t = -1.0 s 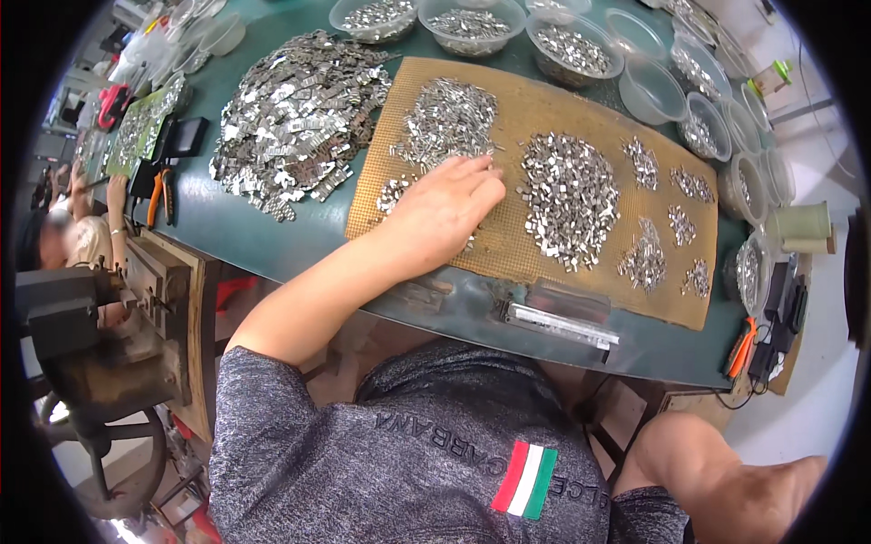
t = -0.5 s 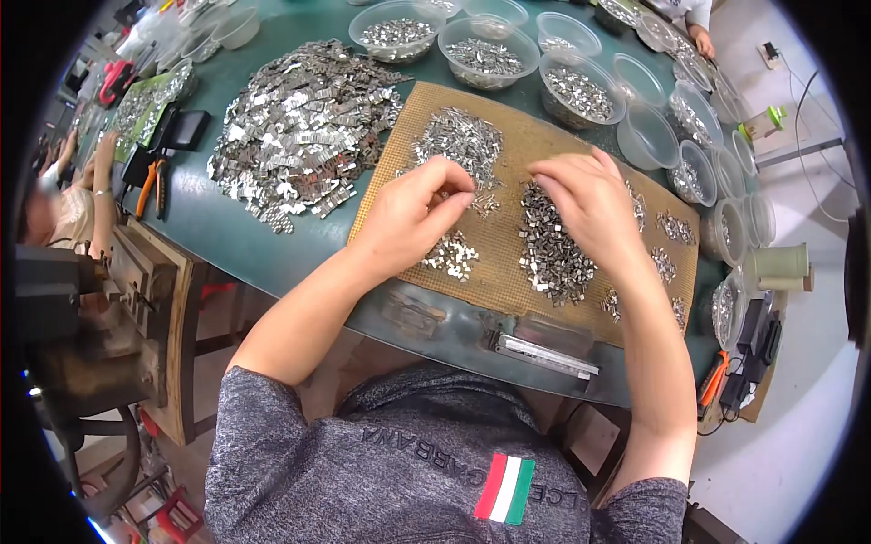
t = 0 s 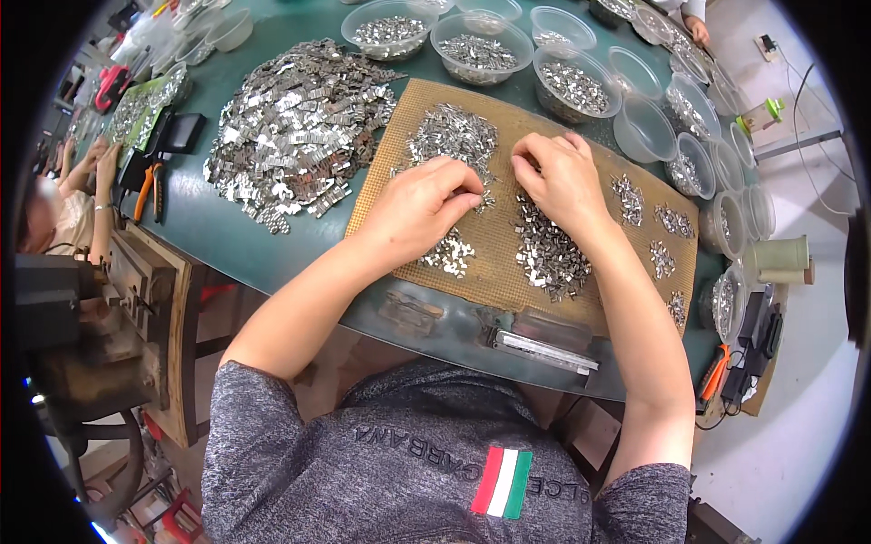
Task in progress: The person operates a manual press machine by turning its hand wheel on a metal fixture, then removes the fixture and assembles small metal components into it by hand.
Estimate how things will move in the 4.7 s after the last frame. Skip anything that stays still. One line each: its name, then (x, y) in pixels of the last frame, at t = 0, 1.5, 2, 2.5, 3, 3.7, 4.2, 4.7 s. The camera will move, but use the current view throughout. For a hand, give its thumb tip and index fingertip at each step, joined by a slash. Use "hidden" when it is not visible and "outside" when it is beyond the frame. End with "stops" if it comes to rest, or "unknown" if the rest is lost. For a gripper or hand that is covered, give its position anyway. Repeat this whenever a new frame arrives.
left hand: (472, 199)/(475, 188) (476, 231)/(484, 222) (554, 346)/(569, 329) (527, 305)/(543, 273) (522, 311)/(540, 279) (548, 357)/(595, 329) (480, 198)/(473, 190) (476, 217)/(480, 205)
right hand: (516, 161)/(518, 158) (561, 366)/(564, 352) (565, 352)/(568, 334) (564, 360)/(569, 354) (564, 358)/(565, 355) (567, 340)/(571, 332) (570, 354)/(573, 348) (554, 363)/(556, 354)

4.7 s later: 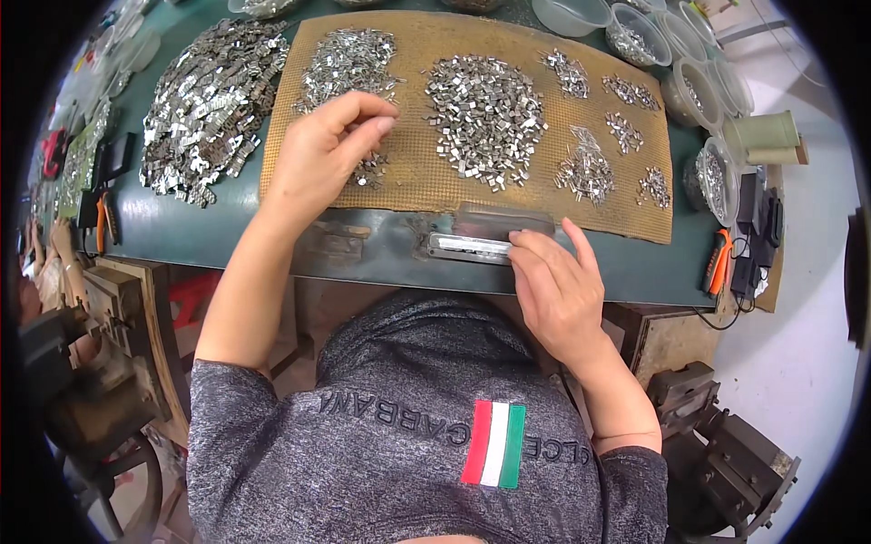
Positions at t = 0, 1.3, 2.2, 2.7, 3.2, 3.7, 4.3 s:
long metal fixture holding watch band links: (490, 250) (490, 250) (490, 250) (490, 250) (490, 250) (512, 256) (507, 258)
left hand: (386, 126)/(390, 113) (424, 183)/(420, 169) (437, 192)/(439, 180) (471, 239)/(473, 228) (484, 251)/(486, 241) (494, 257)/(498, 247) (459, 276)/(475, 238)
right hand: (521, 268)/(517, 257) (435, 88)/(441, 80) (552, 179)/(550, 175) (519, 260)/(521, 250) (515, 265)/(511, 247) (562, 269)/(565, 242) (555, 303)/(570, 241)

